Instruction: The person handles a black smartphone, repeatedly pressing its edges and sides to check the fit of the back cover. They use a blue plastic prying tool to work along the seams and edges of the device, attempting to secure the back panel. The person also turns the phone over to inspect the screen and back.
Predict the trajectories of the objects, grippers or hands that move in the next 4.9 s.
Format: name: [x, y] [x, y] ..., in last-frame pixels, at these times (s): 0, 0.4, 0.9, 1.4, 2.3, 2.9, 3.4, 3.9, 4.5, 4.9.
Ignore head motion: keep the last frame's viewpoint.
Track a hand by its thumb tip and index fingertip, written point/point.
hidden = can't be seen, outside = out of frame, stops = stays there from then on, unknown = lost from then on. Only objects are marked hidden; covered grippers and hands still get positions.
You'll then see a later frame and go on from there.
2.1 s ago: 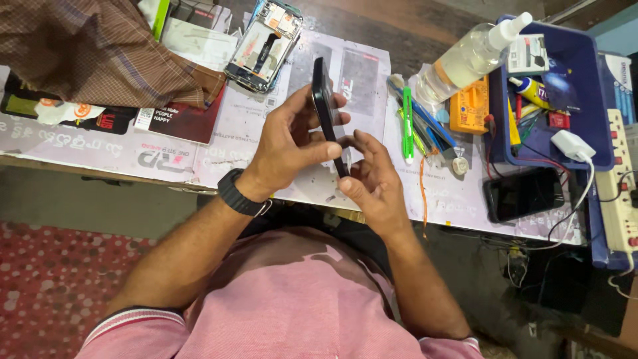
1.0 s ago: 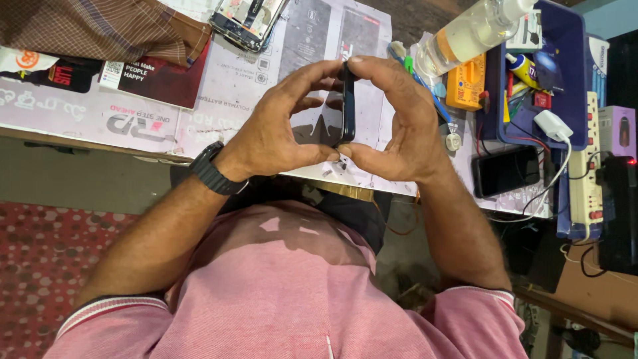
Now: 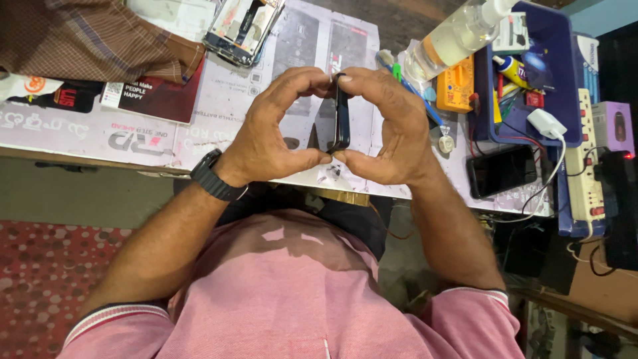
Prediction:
black smartphone with loose pink-backed screen: [340, 113] [344, 111] [339, 116] [339, 118] [354, 113] [353, 124] [343, 118] [341, 111] [322, 107] [303, 92]
left hand: [325, 157]/[329, 80] [324, 154]/[330, 69] [336, 160]/[335, 82] [334, 170]/[300, 77] [335, 163]/[321, 66] [333, 172]/[320, 73] [331, 166]/[315, 75] [339, 164]/[319, 78] [331, 160]/[326, 89] [317, 145]/[311, 73]
right hand: [342, 153]/[347, 82] [344, 154]/[355, 80] [346, 158]/[363, 80] [352, 153]/[369, 79] [365, 153]/[386, 74] [366, 163]/[385, 84] [360, 156]/[377, 77] [353, 146]/[382, 70] [342, 148]/[375, 61] [339, 174]/[361, 103]

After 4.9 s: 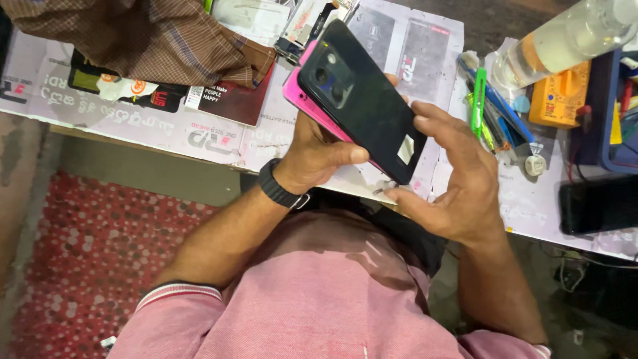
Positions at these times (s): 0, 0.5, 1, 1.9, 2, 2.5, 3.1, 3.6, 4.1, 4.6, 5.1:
black smartphone with loose pink-backed screen: [361, 102] [376, 107] [384, 109] [373, 93] [370, 93] [373, 87] [374, 96] [373, 94] [377, 97] [377, 93] [392, 115]
left hand: [368, 158]/[372, 82] [383, 164]/[387, 85] [391, 169]/[390, 90] [380, 145]/[385, 83] [368, 133]/[382, 84] [365, 111]/[384, 93] [346, 118]/[386, 82] [345, 95]/[389, 83] [347, 90]/[388, 87] [368, 120]/[391, 92] [394, 179]/[392, 92]
right hand: [389, 189]/[422, 118] [407, 185]/[438, 115] [414, 183]/[444, 116] [415, 182]/[442, 110] [415, 183]/[441, 110] [409, 180]/[430, 124] [407, 173]/[429, 147] [405, 159]/[429, 143] [406, 159]/[428, 145] [395, 180]/[419, 141] [384, 183]/[415, 120]

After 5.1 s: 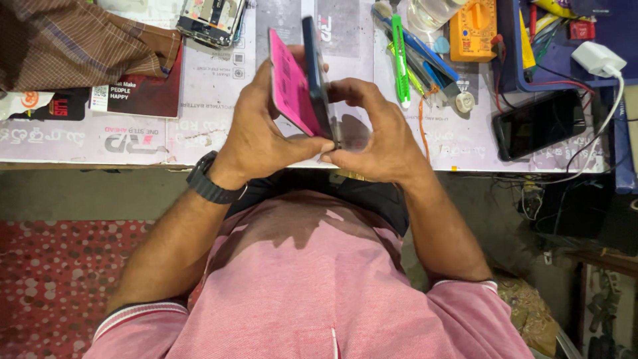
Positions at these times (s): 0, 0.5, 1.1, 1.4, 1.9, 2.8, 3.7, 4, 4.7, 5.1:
black smartphone with loose pink-backed screen: [312, 82] [327, 95] [342, 103] [347, 108] [352, 109] [363, 94] [357, 88] [359, 90] [362, 90] [364, 91]
left hand: [329, 148]/[303, 57] [329, 153]/[294, 50] [327, 158]/[286, 57] [327, 160]/[296, 58] [339, 163]/[308, 57] [362, 158]/[309, 49] [362, 139]/[320, 56] [345, 122]/[317, 54] [332, 117]/[317, 58] [333, 119]/[319, 60]
right hand: [325, 155]/[338, 82] [316, 158]/[341, 71] [326, 157]/[338, 98] [325, 161]/[326, 102] [321, 165]/[331, 93] [332, 176]/[335, 78] [356, 183]/[336, 81] [364, 177]/[336, 85] [383, 170]/[349, 100] [384, 172]/[344, 102]

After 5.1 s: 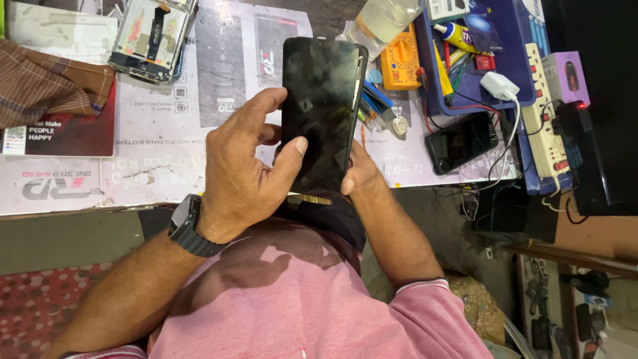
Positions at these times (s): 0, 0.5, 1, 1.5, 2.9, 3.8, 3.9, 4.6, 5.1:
black smartphone with loose pink-backed screen: [322, 115] [330, 127] [337, 133] [320, 121] [286, 104] [261, 109] [268, 119] [278, 134] [275, 134]
left hand: [298, 141]/[282, 88] [305, 153]/[290, 98] [310, 159]/[296, 105] [321, 153]/[284, 91] [293, 147]/[273, 68] [245, 93]/[274, 76] [262, 105]/[283, 87] [285, 134]/[294, 106] [282, 131]/[291, 106]
right hand: [346, 186]/[302, 124] [344, 201]/[299, 122] [346, 208]/[298, 127] [331, 199]/[289, 117] [276, 180]/[286, 96] [285, 143]/[304, 101] [295, 137]/[317, 95] [314, 121]/[329, 94] [310, 120]/[323, 95]

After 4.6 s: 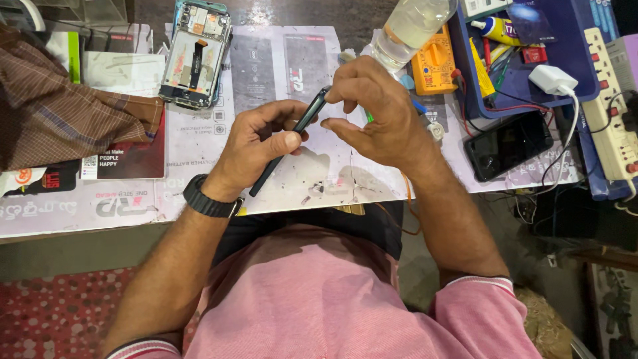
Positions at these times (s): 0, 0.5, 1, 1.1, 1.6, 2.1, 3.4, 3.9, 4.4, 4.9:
black smartphone with loose pink-backed screen: [292, 140] [287, 140] [287, 142] [287, 142] [285, 142] [278, 139] [290, 129] [284, 133] [281, 141] [267, 155]
left hand: [296, 139]/[307, 110] [294, 136]/[304, 111] [297, 139]/[304, 113] [297, 139]/[304, 113] [295, 141]/[302, 113] [285, 135]/[298, 111] [294, 156]/[277, 88] [309, 163]/[267, 82] [291, 170]/[267, 88] [237, 177]/[260, 87]
right hand: [323, 124]/[332, 95] [320, 123]/[327, 97] [317, 119]/[328, 97] [317, 117]/[329, 98] [314, 115]/[326, 101] [310, 117]/[307, 94] [301, 134]/[311, 113] [300, 162]/[303, 145] [288, 171]/[298, 149] [303, 168]/[318, 157]

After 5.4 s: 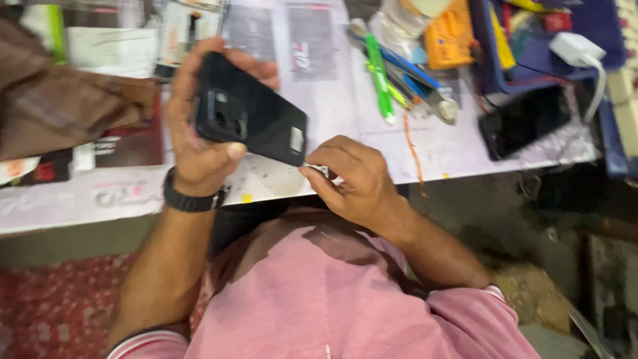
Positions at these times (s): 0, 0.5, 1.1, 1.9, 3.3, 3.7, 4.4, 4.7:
black smartphone with loose pink-backed screen: [249, 112] [292, 63] [299, 57] [287, 54] [285, 69] [284, 67] [269, 86] [289, 114]
blue-handled prying tool: hidden [404, 80] [404, 80] [404, 80] [404, 80] [404, 80] [460, 64] [414, 99]
left hand: [244, 145]/[221, 41] [298, 99]/[296, 2] [297, 89]/outside [281, 75]/[280, 7] [276, 65]/[290, 23] [274, 69]/[285, 2] [268, 106]/[290, 18] [274, 150]/[328, 63]
right hand: [307, 166]/[315, 159] [422, 99]/[428, 90] [418, 95]/[422, 87] [538, 79]/[548, 67] [437, 99]/[437, 82] [426, 99]/[440, 71] [453, 75]/[462, 64] [410, 94]/[428, 70]

